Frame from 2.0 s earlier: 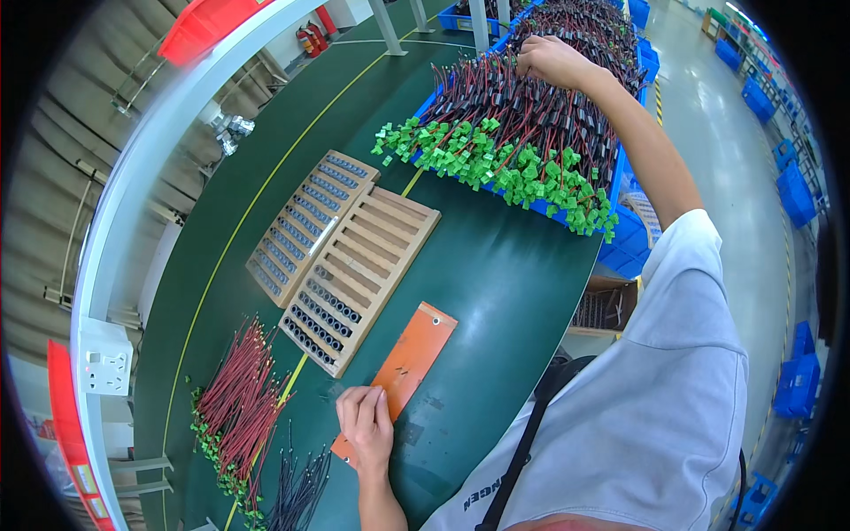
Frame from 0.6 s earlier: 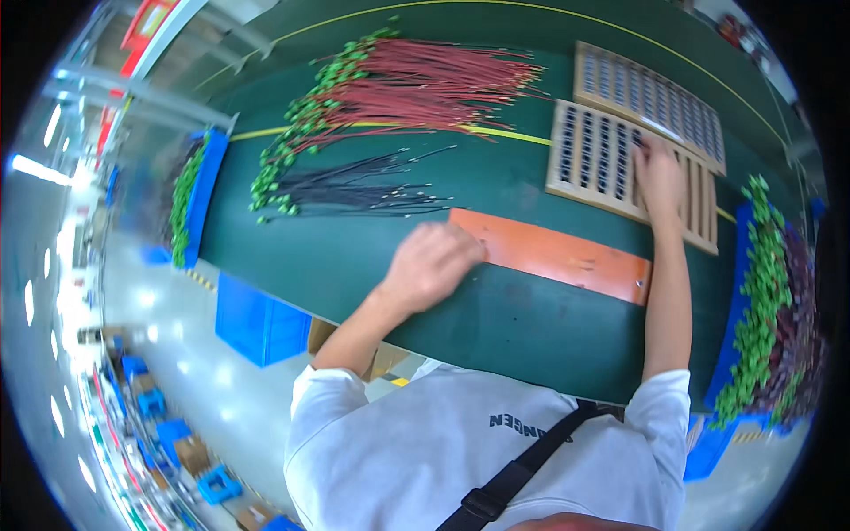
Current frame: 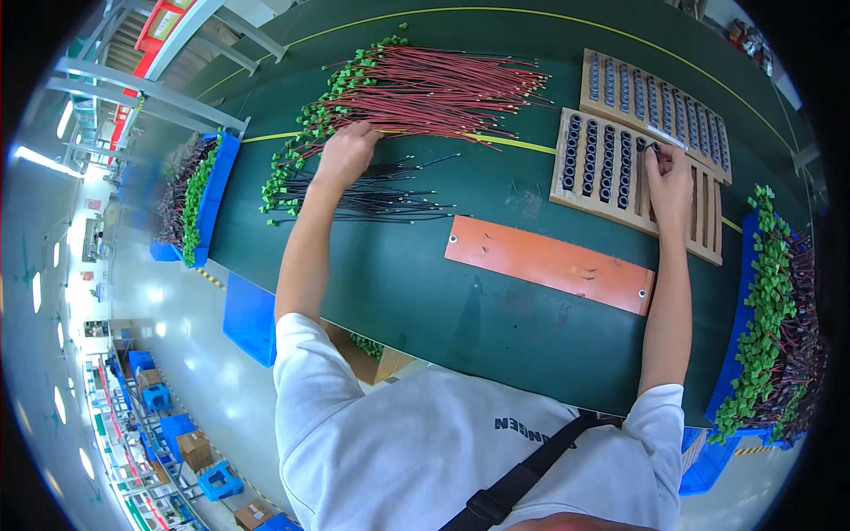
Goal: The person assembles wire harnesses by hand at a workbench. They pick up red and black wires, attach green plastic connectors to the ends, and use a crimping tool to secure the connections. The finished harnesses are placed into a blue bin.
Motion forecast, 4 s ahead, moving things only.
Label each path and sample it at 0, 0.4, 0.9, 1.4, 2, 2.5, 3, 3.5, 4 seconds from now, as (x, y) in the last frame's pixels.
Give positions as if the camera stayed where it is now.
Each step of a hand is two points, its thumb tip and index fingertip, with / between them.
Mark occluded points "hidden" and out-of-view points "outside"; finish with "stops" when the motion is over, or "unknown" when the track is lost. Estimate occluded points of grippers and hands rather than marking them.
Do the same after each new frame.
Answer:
black ferrite ring: (655, 149) (637, 144) (640, 145) (635, 141) (655, 207) (651, 237) (624, 244) (606, 251) (637, 246)
red and black wire pair with green connectors: hidden hidden hidden hidden (571, 225) (590, 251) (583, 242) (583, 245) (592, 247)
left hand: (370, 145)/(376, 138) (320, 178)/(333, 170) (314, 198)/(321, 187) (248, 139)/(248, 125) (550, 226)/(552, 225) (586, 254)/(585, 255) (587, 249)/(585, 249) (587, 251)/(589, 250) (561, 250)/(562, 252)
right hand: (649, 149)/(659, 150) (634, 151)/(640, 148) (638, 152)/(649, 152) (631, 150)/(642, 151) (670, 205)/(658, 187) (666, 235)/(655, 220) (635, 243)/(630, 225) (615, 250)/(605, 223) (651, 241)/(633, 209)

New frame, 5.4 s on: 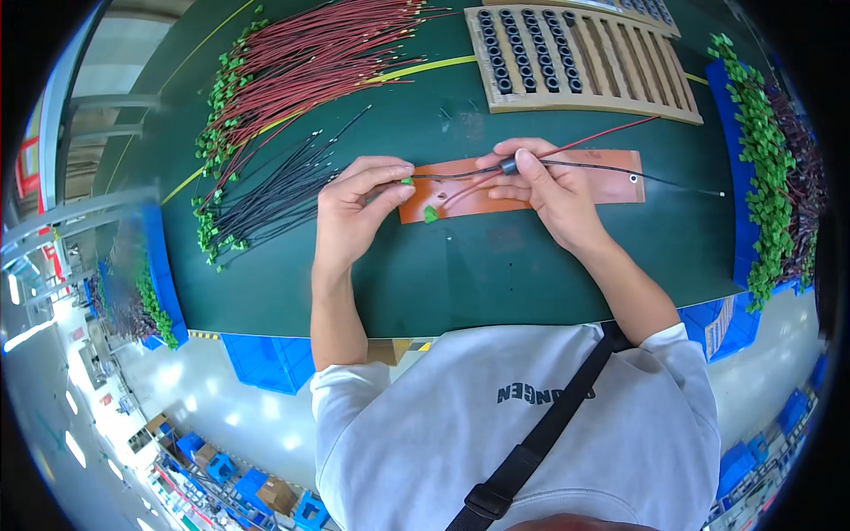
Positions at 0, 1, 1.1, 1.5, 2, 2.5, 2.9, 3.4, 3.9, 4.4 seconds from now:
black ferrite ring: (509, 166) (511, 171) (510, 171) (509, 171) (498, 171) (498, 176) (498, 180) stops
red and black wire pair with green connectors: (511, 167) (514, 171) (514, 171) (515, 169) (511, 160) (442, 159) (443, 159) (467, 127) (471, 135) (469, 137)
left hand: (406, 188)/(408, 169) (431, 213)/(429, 192) (428, 210)/(428, 189) (430, 203)/(430, 188) (417, 200)/(414, 176) (466, 195)/(501, 168) (355, 153)/(372, 130) (420, 186)/(417, 175) (466, 198)/(463, 192) (469, 198)/(464, 199)
right hand: (523, 152)/(496, 148) (524, 159)/(499, 156) (524, 159)/(498, 156) (521, 160)/(496, 156) (501, 166)/(476, 169) (461, 203)/(465, 191) (471, 180)/(471, 180) (492, 163)/(488, 178) (501, 158)/(494, 176) (505, 155)/(495, 173)

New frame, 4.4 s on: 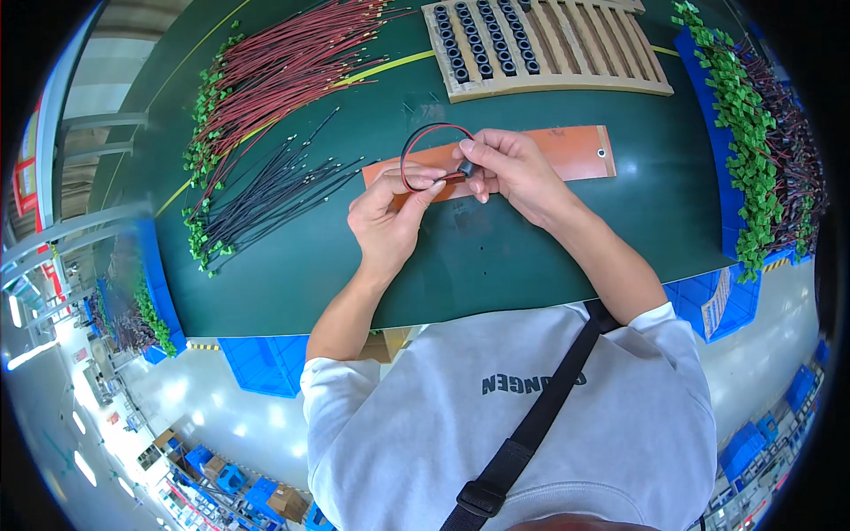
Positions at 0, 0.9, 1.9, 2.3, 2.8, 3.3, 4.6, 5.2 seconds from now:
black ferrite ring: (466, 167) (465, 169) (460, 173) (475, 172) (514, 166) (510, 164) (495, 168) (522, 159)
red and black wire pair with green connectors: (430, 127) (445, 161) (434, 139) (471, 174) (512, 167) (509, 165) (492, 168) (514, 161)
left hand: (435, 186)/(429, 187) (450, 195)/(442, 202) (457, 189)/(445, 180) (476, 186)/(472, 155) (514, 173)/(517, 169) (509, 167)/(513, 162) (489, 179)/(484, 169) (513, 166)/(519, 147)
right hand: (466, 141)/(459, 160) (467, 142)/(465, 151) (473, 154)/(464, 154) (519, 150)/(517, 145) (539, 155)/(535, 148) (535, 150)/(530, 156) (552, 156)/(561, 160) (563, 156)/(576, 162)

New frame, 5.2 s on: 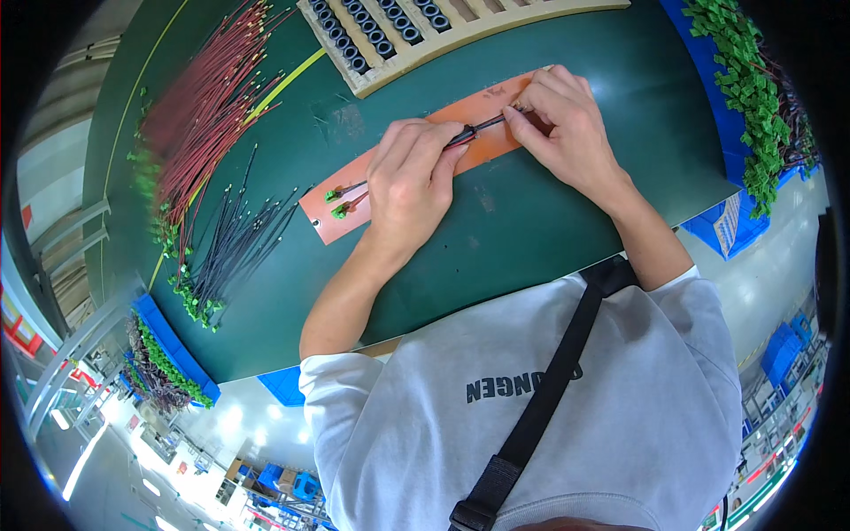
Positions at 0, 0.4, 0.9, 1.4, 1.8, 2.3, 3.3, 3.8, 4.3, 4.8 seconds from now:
black ferrite ring: (462, 134) (460, 136) (454, 138) (459, 135) (460, 132) (441, 142) (389, 177) (459, 223) (707, 232) hidden
red and black wire pair with green connectors: (454, 138) (447, 141) (443, 144) (442, 143) (467, 129) (454, 139) (413, 168) (459, 217) (712, 225) hidden
left hand: (456, 144)/(453, 123) (461, 143)/(448, 109) (507, 111)/(501, 120) (512, 97)/(507, 103) (455, 140)/(454, 129) (443, 153)/(448, 130) (390, 182)/(391, 171) (452, 225)/(431, 218) (518, 256)/(503, 200) (492, 162)/(496, 156)
right hand: (513, 114)/(530, 117) (536, 89)/(555, 98) (533, 92)/(551, 101) (521, 85)/(527, 81) (526, 82)/(537, 97) (526, 92)/(538, 101) (460, 167)/(439, 167) (497, 219)/(488, 199) (744, 181)/(733, 169) unknown

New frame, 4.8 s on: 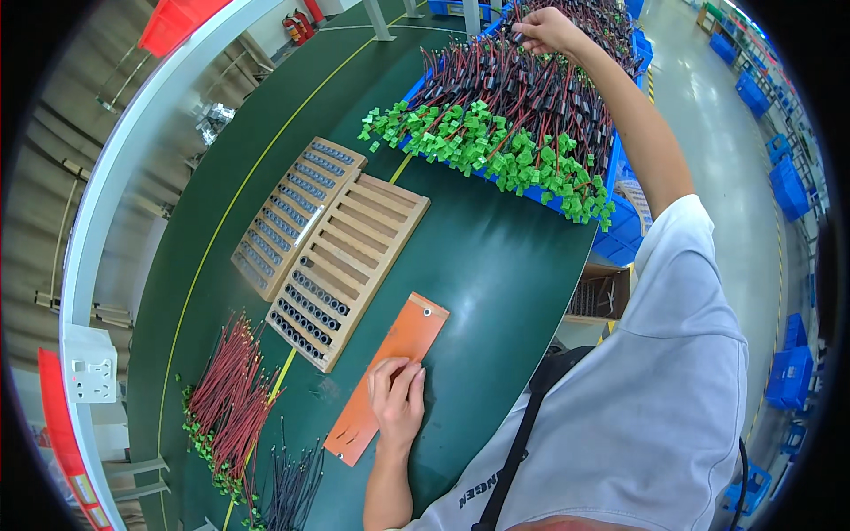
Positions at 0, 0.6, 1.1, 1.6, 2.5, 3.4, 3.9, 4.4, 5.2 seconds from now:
right hand: (512, 24)/(518, 35) (512, 47)/(508, 39) (515, 54)/(509, 41) (520, 49)/(520, 41) (557, 63)/(557, 40) (552, 103)/(546, 78) (553, 105)/(545, 76) (569, 74)/(570, 54) (360, 304)/(354, 300)

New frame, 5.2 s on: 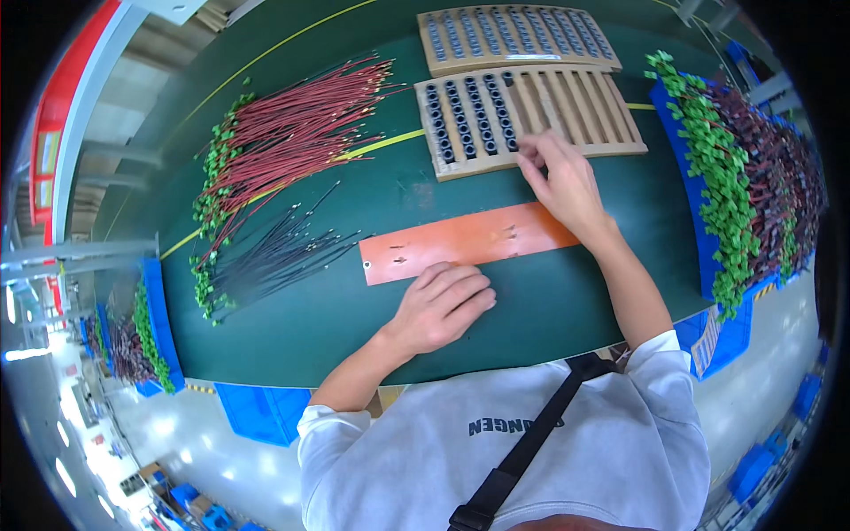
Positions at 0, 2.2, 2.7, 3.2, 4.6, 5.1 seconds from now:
black ferrite ring: (507, 78) (525, 66) (520, 124) (557, 207) (540, 206) (574, 199)
red and black wire pair with green connectors: hidden (182, 195) (310, 196) (464, 236) (486, 240) (485, 244)
left hand: (481, 303)/(487, 293) (201, 212)/(199, 206) (301, 207)/(304, 197) (438, 248)/(441, 248) (478, 249)/(482, 249) (461, 275)/(469, 266)
right hand: (527, 157)/(525, 149) (523, 67)/(530, 60) (518, 133)/(505, 122) (561, 197)/(535, 188) (549, 190)/(528, 196) (584, 185)/(558, 196)

